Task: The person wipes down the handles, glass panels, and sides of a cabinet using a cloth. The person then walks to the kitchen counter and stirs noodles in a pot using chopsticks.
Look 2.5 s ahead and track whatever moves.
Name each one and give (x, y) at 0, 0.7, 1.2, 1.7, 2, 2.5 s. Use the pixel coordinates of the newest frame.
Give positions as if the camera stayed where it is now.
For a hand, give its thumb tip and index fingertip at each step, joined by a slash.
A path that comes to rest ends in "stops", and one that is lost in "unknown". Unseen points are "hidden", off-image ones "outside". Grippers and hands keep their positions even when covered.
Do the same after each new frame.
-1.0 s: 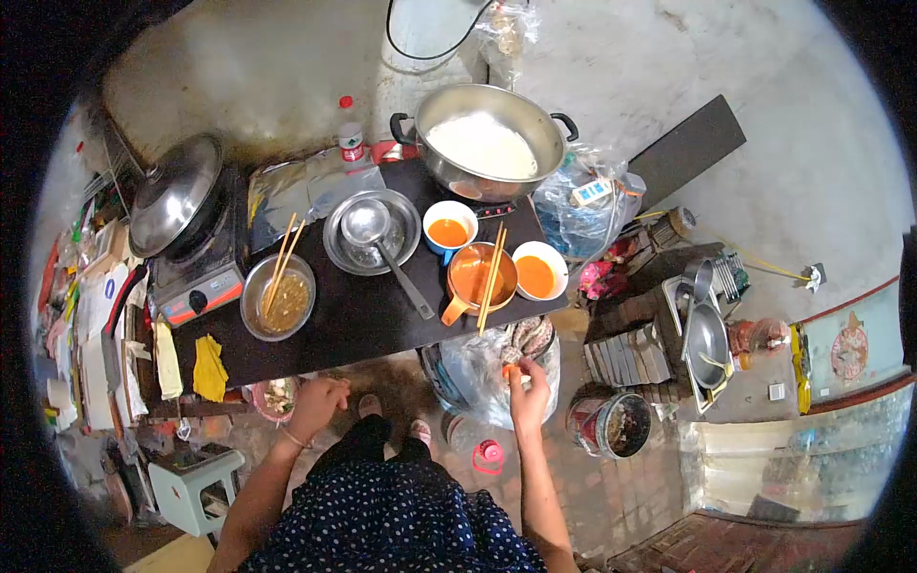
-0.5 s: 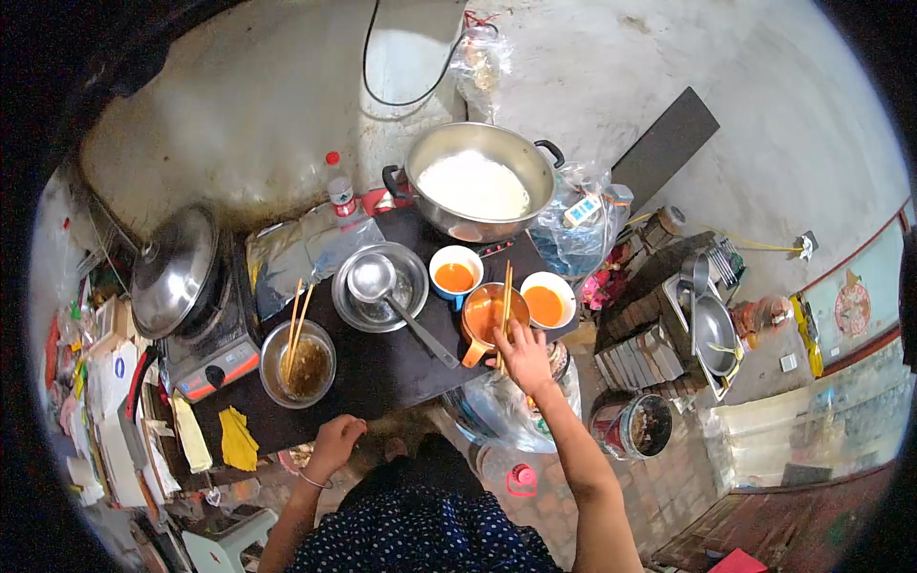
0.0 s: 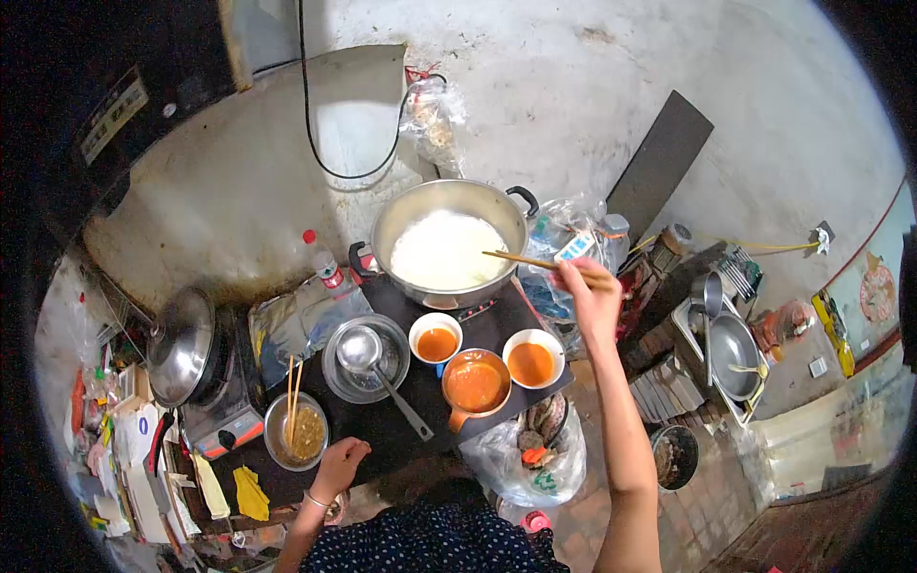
wooden chopsticks: (542, 264) (470, 237) (470, 220) (493, 203) (476, 233) (447, 246)
left hand: (365, 448)/(366, 450) (366, 445)/(369, 453) (374, 433)/(376, 440) (381, 429)/(384, 433) (377, 438)/(379, 444) (385, 436)/(388, 440)
right hand: (564, 265)/(559, 266) (476, 218)/(477, 228) (485, 209)/(479, 218) (504, 188)/(499, 199) (486, 209)/(483, 225) (449, 242)/(452, 242)

